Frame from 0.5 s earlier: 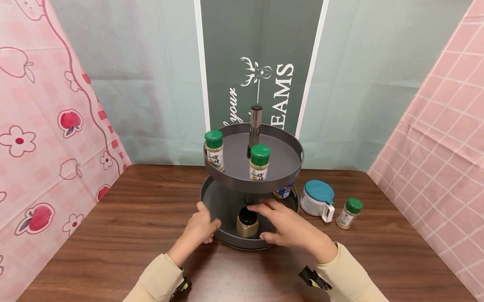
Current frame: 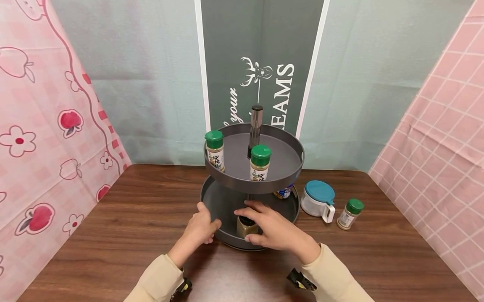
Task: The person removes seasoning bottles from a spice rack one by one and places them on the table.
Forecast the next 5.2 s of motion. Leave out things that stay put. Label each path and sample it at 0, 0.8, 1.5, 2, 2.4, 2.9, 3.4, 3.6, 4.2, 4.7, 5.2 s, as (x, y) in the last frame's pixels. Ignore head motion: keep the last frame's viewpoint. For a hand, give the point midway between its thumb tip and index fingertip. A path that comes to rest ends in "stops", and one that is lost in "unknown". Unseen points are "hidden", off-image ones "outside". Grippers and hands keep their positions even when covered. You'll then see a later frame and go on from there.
square glass spice jar with black lid: (246, 226) (245, 227) (246, 225) (254, 224) (263, 223) (277, 226) (300, 231) (306, 231) (322, 230) (330, 226) (332, 226)
right hand: (245, 229) (245, 229) (245, 229) (255, 224) (265, 223) (281, 224) (307, 228) (315, 229) (331, 227) (336, 224) (339, 222)

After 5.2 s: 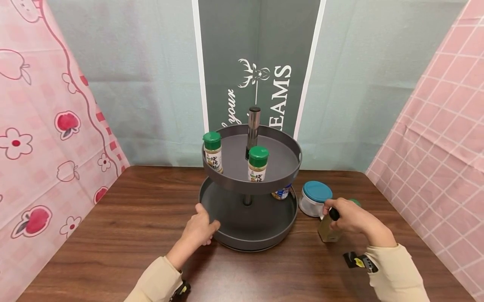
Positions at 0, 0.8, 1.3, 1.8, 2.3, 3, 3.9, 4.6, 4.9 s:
left hand: (214, 221) (215, 211) (245, 229) (250, 244) (248, 244) (226, 237) (211, 226) (224, 233) (235, 238)
right hand: (337, 223) (328, 216) (313, 225) (309, 239) (307, 244) (287, 258) (264, 274) (282, 263) (295, 254)

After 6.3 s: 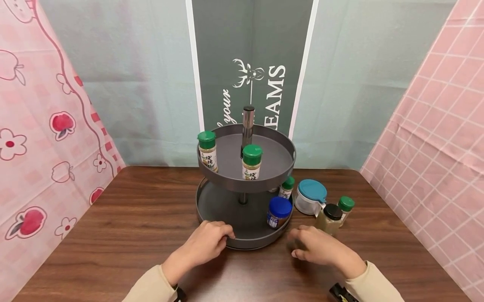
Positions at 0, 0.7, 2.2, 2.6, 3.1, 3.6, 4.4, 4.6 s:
green-capped seasoning bottle: (286, 189) (288, 198) (286, 209) (286, 209) (285, 211) (278, 218) (262, 225) (262, 225)
green-capped seasoning bottle: hidden (279, 191) (283, 193) (283, 193) (282, 194) (284, 199) (275, 208) (275, 208)
left hand: (232, 241) (215, 234) (235, 241) (236, 242) (231, 241) (216, 235) (202, 221) (203, 221)
right hand: (296, 251) (278, 270) (290, 252) (303, 236) (298, 240) (284, 254) (262, 272) (262, 272)

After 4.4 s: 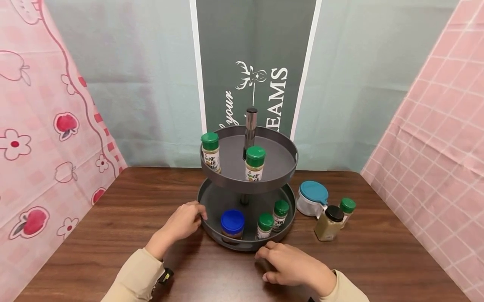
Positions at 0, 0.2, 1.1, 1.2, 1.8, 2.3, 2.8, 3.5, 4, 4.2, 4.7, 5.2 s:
green-capped seasoning bottle: (264, 226) (264, 226) (264, 226) (264, 226) (264, 226) (264, 228) (263, 229) (261, 229) (270, 225) (278, 223) (300, 226) (306, 229)
left hand: (205, 222) (206, 222) (205, 207) (204, 209) (206, 212) stops
right hand: (265, 273) (265, 273) (273, 251) (273, 247) (265, 225) (265, 230) (264, 233) (265, 233) (276, 226) (285, 224) (310, 228) (314, 230)

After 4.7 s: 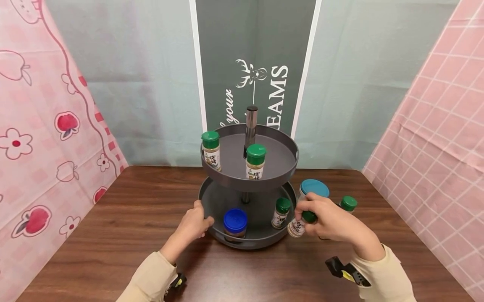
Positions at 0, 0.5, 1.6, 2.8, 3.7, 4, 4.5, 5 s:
right hand: (311, 226) (315, 228) (312, 224) (305, 211) (285, 210) (282, 213) (283, 215) (282, 217)

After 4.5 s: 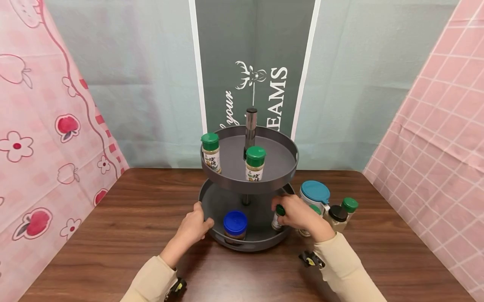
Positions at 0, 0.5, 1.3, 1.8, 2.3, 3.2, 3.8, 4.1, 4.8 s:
green-capped seasoning bottle: (279, 217) (278, 218) (279, 218) (286, 213) (297, 203) (337, 189) (363, 201) (370, 208) (364, 225)
right hand: (283, 217) (282, 218) (283, 219) (290, 212) (302, 202) (343, 188) (369, 199) (377, 207) (371, 222)

